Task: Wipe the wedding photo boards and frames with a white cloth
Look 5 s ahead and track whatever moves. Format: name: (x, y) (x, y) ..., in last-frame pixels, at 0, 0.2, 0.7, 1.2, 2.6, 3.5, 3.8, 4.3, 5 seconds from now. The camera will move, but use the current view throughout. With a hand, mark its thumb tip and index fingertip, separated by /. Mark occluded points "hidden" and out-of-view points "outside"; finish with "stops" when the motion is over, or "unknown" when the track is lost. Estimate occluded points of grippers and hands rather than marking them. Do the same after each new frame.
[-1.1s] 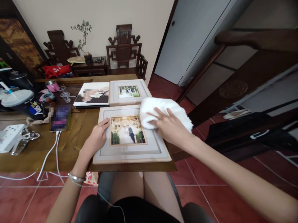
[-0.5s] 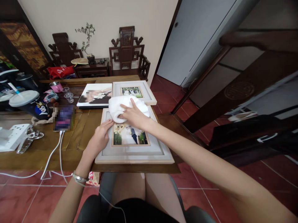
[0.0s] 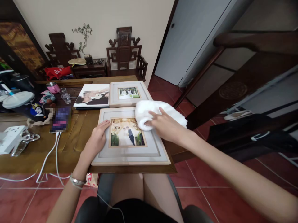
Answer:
white fluffy cloth: (158, 115) (168, 133) (159, 119) (152, 129) (120, 118) (130, 152) (167, 145) (150, 149) (143, 111)
left hand: (102, 131)/(112, 123) (103, 131)/(112, 123) (103, 131)/(112, 122) (105, 129)/(112, 122) (107, 128)/(104, 112) (104, 129)/(110, 121) (105, 129)/(110, 122) (107, 130)/(111, 123) (108, 128)/(111, 123)
right hand: (163, 125)/(146, 125) (171, 146)/(153, 148) (159, 132)/(144, 129) (168, 145)/(144, 135) (114, 134)/(103, 129) (122, 179)/(114, 173) (169, 168)/(151, 173) (157, 175)/(136, 173) (148, 122)/(132, 120)

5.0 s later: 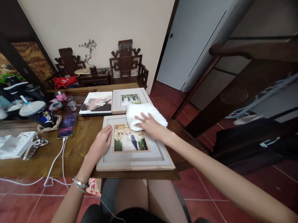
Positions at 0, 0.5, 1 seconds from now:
white fluffy cloth: (145, 116) (151, 150) (142, 119)
right hand: (149, 128)/(135, 126) (157, 175)/(136, 166) (143, 132)/(130, 127)

